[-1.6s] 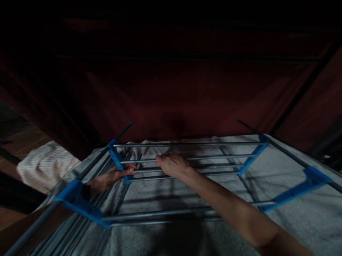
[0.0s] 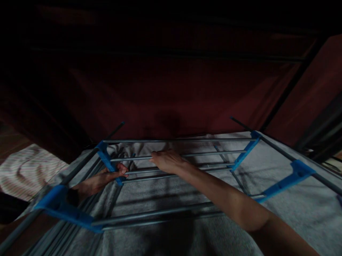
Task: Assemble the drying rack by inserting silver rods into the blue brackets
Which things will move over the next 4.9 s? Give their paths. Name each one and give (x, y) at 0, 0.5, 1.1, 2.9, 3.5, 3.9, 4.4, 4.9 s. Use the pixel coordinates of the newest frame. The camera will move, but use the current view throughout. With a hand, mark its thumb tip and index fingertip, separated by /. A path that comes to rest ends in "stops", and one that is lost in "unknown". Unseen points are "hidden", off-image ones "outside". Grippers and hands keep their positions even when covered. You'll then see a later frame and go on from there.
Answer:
drying rack frame with blue brackets: (179, 190) (176, 191) (173, 192) hidden (199, 191) (209, 187) stops
silver rod: (181, 155) (180, 160) (179, 160) (183, 156) (195, 155) (184, 157) (180, 156) (179, 156)
right hand: (151, 161)/(154, 159) (153, 164)/(157, 163) (153, 165)/(158, 164) (173, 166)/(165, 157) (248, 164)/(253, 155) (243, 161)/(249, 150) (241, 162)/(245, 149) (241, 162)/(244, 150)

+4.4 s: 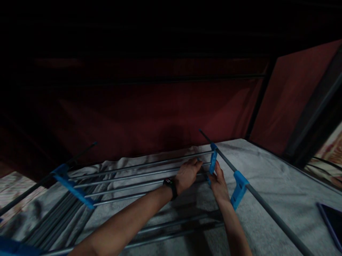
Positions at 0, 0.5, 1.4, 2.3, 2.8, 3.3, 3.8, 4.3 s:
drying rack frame with blue brackets: (158, 206) (158, 207) (121, 221) (127, 218) (127, 219) stops
right hand: (210, 175)/(215, 161) (210, 175)/(215, 161) (150, 171)/(145, 163) (148, 168)/(150, 163) (150, 168)/(148, 165) (144, 168)/(148, 166) (147, 167)/(149, 162) (146, 168)/(148, 162)

